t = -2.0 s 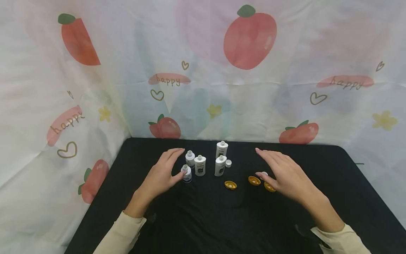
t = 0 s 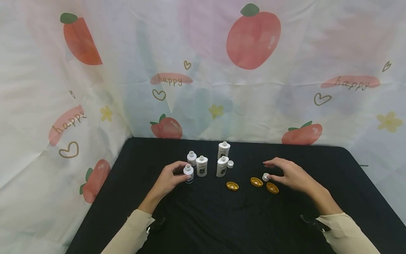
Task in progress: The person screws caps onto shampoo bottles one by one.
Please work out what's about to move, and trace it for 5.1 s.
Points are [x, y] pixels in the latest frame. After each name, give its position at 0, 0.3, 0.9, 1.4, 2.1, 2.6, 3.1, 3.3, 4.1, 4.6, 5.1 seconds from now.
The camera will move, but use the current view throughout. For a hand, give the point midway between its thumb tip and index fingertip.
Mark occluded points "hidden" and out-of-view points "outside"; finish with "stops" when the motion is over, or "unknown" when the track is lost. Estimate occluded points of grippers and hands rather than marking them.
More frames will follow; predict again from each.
small round white bottle: [188, 174] [189, 174] [188, 175] [189, 174] [187, 171] [188, 170] [191, 167] [192, 166] [201, 164] [208, 165] [213, 167]
round white screw cap: [266, 177] [266, 177] [266, 177] [267, 176] [267, 172] [265, 170] [263, 169] [263, 168] [255, 163] [248, 161] [237, 158]
left hand: [197, 171] [197, 171] [198, 171] [198, 171] [196, 168] [197, 166] [199, 163] [201, 163] [209, 160] [215, 161] [222, 164]
right hand: [273, 170] [273, 172] [272, 177] [273, 176] [273, 172] [270, 170] [270, 170] [268, 169] [262, 164] [254, 162] [244, 159]

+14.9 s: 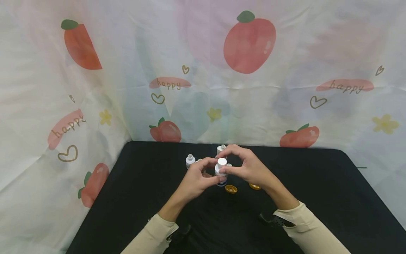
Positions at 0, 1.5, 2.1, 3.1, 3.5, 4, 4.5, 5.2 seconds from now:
small round white bottle: [221, 175] [219, 174] [220, 174] [219, 173] [218, 173] [216, 172] [212, 177] [198, 182]
round white screw cap: [222, 162] [221, 162] [222, 163] [221, 161] [221, 161] [219, 161] [213, 166] [198, 173]
left hand: [231, 171] [229, 170] [230, 171] [229, 170] [229, 170] [226, 168] [221, 173] [207, 179]
right hand: [227, 164] [228, 163] [229, 164] [228, 162] [227, 162] [226, 161] [220, 167] [205, 174]

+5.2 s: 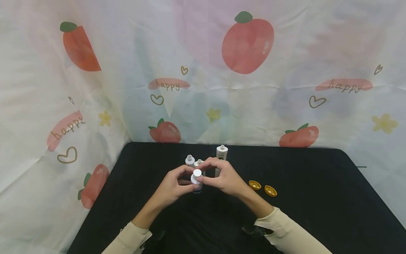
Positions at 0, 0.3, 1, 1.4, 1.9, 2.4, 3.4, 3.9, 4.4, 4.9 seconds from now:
small round white bottle: [197, 183] [193, 186] [184, 192] [180, 195] [177, 198] stops
round white screw cap: [197, 174] [193, 177] [184, 184] [180, 188] [176, 191] stops
left hand: [206, 180] [202, 183] [193, 189] [189, 193] [186, 196] [184, 197] [184, 194] [182, 175] [188, 168] [187, 161]
right hand: [204, 175] [200, 178] [192, 184] [188, 188] [184, 191] [183, 192] [187, 190] [205, 182] [222, 177] [238, 167]

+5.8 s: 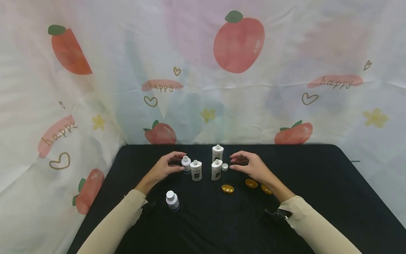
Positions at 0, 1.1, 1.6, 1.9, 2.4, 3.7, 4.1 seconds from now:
small round white bottle: [186, 165] [186, 165] [185, 166] [182, 164] [178, 162] [175, 158] [174, 157]
left hand: [192, 161] [196, 163] [194, 163] [192, 161] [187, 158] [184, 156] [184, 154]

